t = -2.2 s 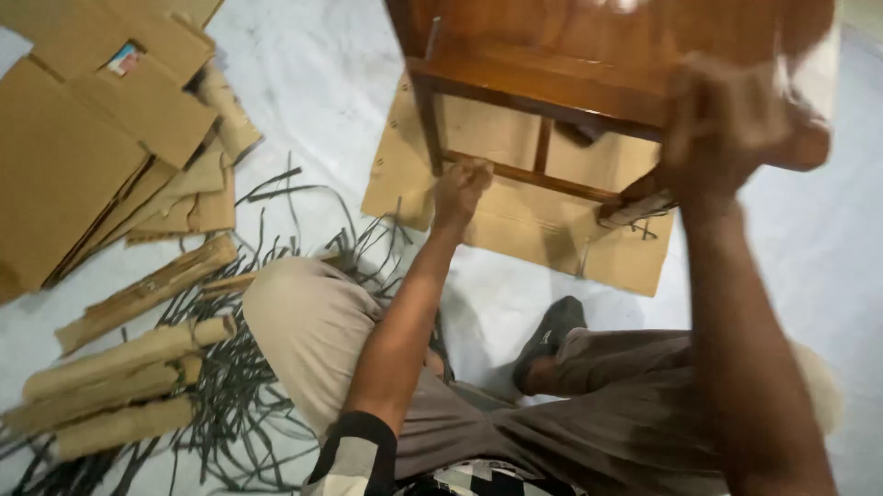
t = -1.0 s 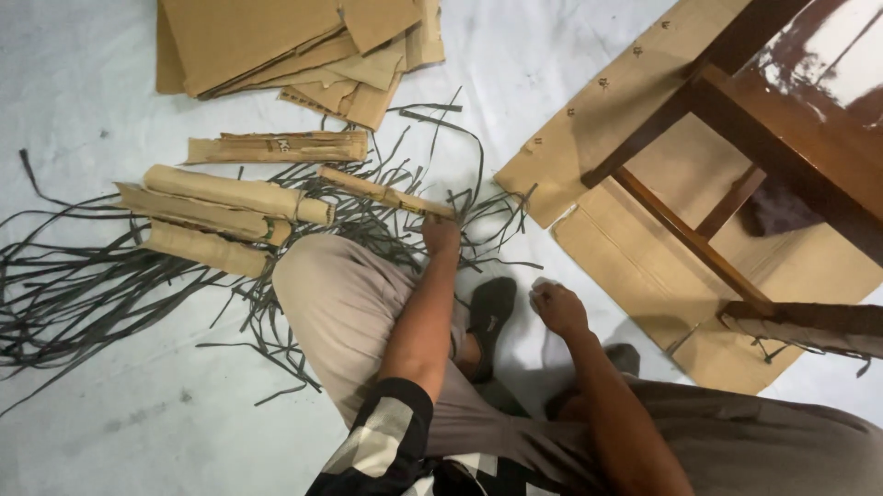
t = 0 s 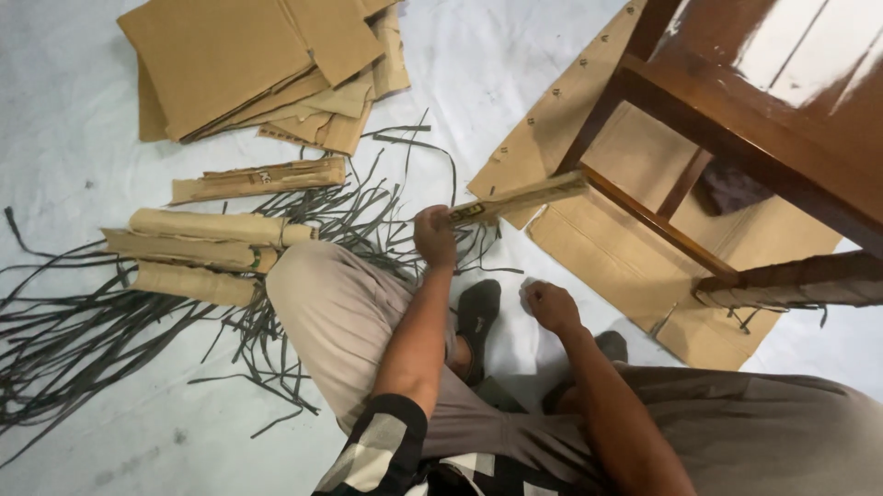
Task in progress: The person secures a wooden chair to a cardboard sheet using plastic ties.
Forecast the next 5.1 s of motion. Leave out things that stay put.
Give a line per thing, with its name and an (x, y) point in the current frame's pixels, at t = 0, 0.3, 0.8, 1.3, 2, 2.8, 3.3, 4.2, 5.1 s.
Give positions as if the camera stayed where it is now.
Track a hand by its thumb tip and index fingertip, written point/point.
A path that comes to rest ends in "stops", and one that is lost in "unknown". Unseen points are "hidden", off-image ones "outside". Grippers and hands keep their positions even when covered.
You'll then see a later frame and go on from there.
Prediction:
narrow folded cardboard strip: (513, 200) (558, 213) (616, 253) (660, 219) (669, 211) (677, 211) (673, 212) (656, 227) (668, 226)
left hand: (440, 206)/(445, 210) (478, 207)/(484, 210) (548, 222)/(549, 223) (600, 205)/(608, 198) (582, 205)/(593, 191) (605, 214)/(618, 196) (605, 207)/(614, 195) (599, 216)/(608, 206) (513, 283)/(511, 273)
right hand: (529, 295)/(527, 293) (560, 257)/(561, 251) (595, 273)/(597, 265) (650, 249)/(663, 243) (669, 242)/(680, 240) (667, 251)/(686, 224) (672, 244)/(678, 232) (658, 258)/(666, 245) (593, 259)/(599, 236)

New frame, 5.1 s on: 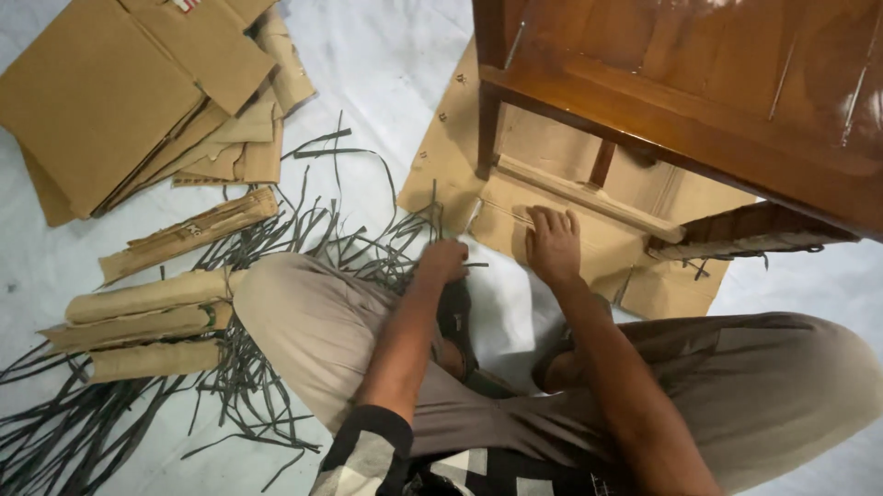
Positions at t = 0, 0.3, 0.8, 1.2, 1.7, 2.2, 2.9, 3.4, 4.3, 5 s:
black plastic tie: hidden hidden hidden hidden (432, 219) (509, 208) (548, 210) (595, 222) (621, 225) (628, 220)
left hand: (465, 270)/(461, 260) (465, 258)/(463, 259) (518, 197)/(517, 194) (497, 193)/(493, 187) (450, 232)/(444, 226) (519, 216)/(526, 207) (539, 188)/(522, 161) (596, 203)/(589, 165) (613, 218)/(624, 204) (636, 202)/(623, 194)
right hand: (528, 234)/(528, 210) (525, 243)/(522, 228) (543, 204)/(521, 206) (503, 249)/(504, 245) (502, 269)/(501, 262) (531, 221)/(527, 225) (566, 224)/(571, 239) (602, 235)/(603, 245) (640, 224)/(640, 224) (640, 211)/(633, 222)

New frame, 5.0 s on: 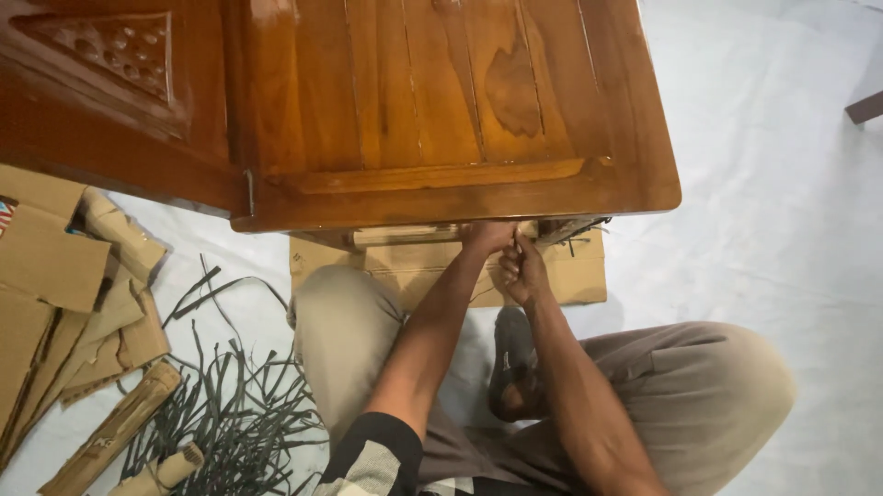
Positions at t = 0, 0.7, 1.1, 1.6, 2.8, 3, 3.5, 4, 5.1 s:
left hand: (512, 223)/(502, 216) (522, 221)/(505, 207) (520, 215)/(498, 206) (516, 226)/(510, 226) (512, 225)/(509, 227) (518, 225)/(513, 230) (518, 227)/(511, 221) (516, 225)/(503, 216) (516, 242)/(520, 237)
right hand: (520, 230)/(518, 242) (520, 231)/(521, 245) (514, 240)/(509, 254) (523, 241)/(516, 249) (530, 250)/(526, 242) (518, 243)/(530, 237) (524, 240)/(520, 246) (517, 248)/(515, 255) (515, 251)/(514, 246)

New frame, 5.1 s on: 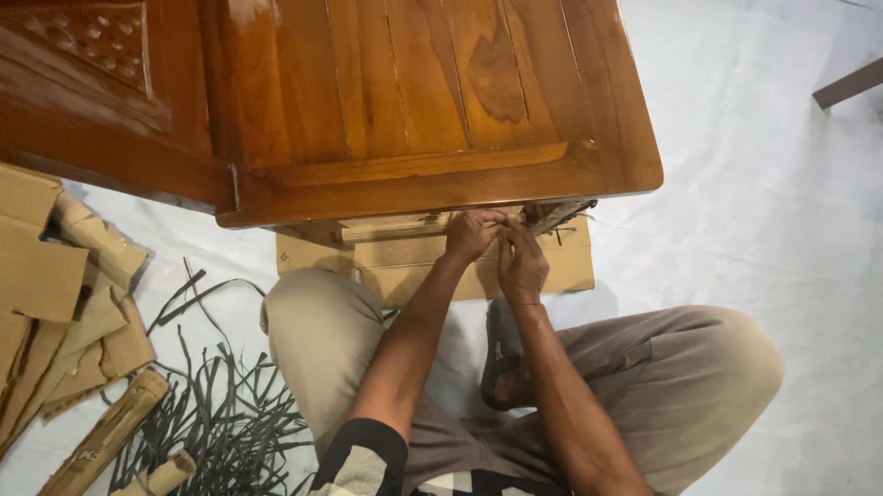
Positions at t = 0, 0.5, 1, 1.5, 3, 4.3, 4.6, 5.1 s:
left hand: (504, 229)/(508, 224) (501, 230)/(505, 224) (502, 227)/(509, 220) (503, 226)/(506, 221) (491, 216)/(486, 210) (497, 228)/(499, 227) stops
right hand: (503, 235)/(501, 230) (510, 230)/(524, 232) (510, 231)/(510, 231) (508, 232)/(504, 235) (515, 237)/(515, 243) (509, 230)/(508, 225) (509, 229)/(508, 228) (512, 230)/(516, 230)

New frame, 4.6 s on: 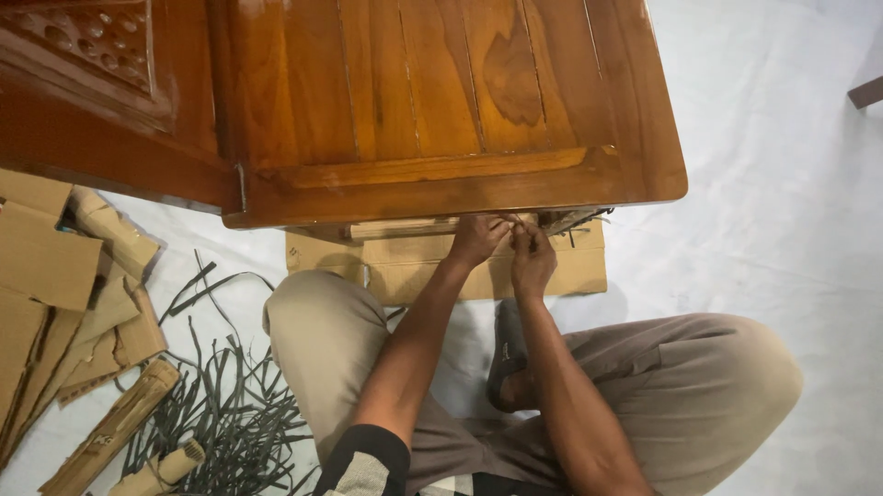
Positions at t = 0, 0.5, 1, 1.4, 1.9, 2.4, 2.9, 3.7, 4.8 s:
black plastic tie: (513, 222) (515, 225) (514, 222) (512, 222) (516, 224) (513, 226) (514, 229) (517, 231) (517, 251)
left hand: (510, 227)/(511, 227) (508, 232)/(511, 228) (508, 229)/(514, 223) (507, 225)/(509, 221) (508, 228)/(514, 225) (507, 224)/(512, 222) (505, 223)/(503, 219) (512, 223)/(509, 219) (492, 226)/(494, 222)
right hand: (519, 229)/(519, 227) (522, 229)/(526, 230) (517, 228)/(517, 227) (515, 231)/(517, 227) (519, 230)/(520, 226) (516, 234)/(517, 228) (522, 241)/(519, 245) (522, 250)/(517, 253) (495, 274)/(496, 276)

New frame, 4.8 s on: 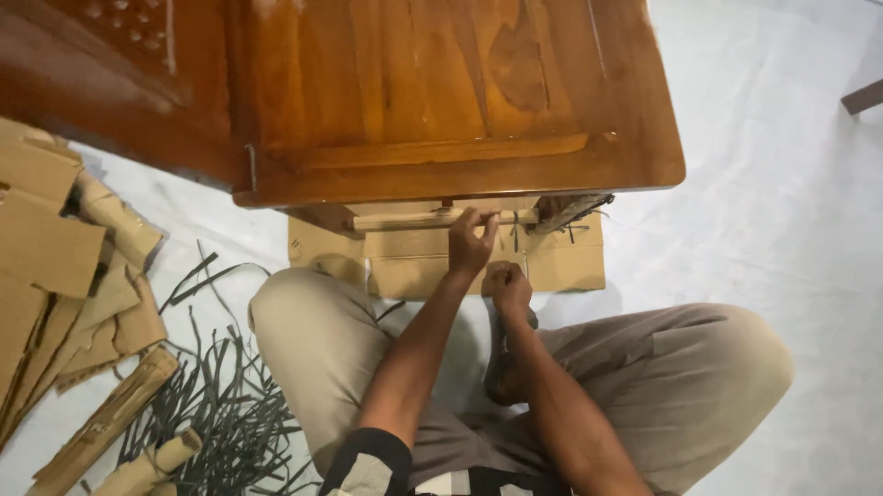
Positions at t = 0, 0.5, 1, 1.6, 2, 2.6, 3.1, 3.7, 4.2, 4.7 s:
black plastic tie: hidden (327, 283) (326, 297) (306, 285) (307, 285) (398, 264) (491, 271) (468, 256) (464, 251) (461, 241)
left hand: (497, 218)/(500, 214) (450, 272)/(454, 267) (366, 312)/(358, 305) (332, 291)/(323, 287) (349, 277)/(345, 268) (419, 264)/(420, 261) (461, 243)/(466, 223) (468, 232)/(471, 218) (470, 230)/(469, 229) (465, 227)/(463, 218)
right hand: (501, 269)/(502, 271) (464, 284)/(467, 287) (408, 311)/(412, 311) (390, 308)/(395, 308) (368, 278)/(360, 278) (427, 267)/(428, 271) (496, 275)/(495, 284) (476, 249)/(477, 243) (469, 248)/(476, 241) (470, 245)/(468, 252)

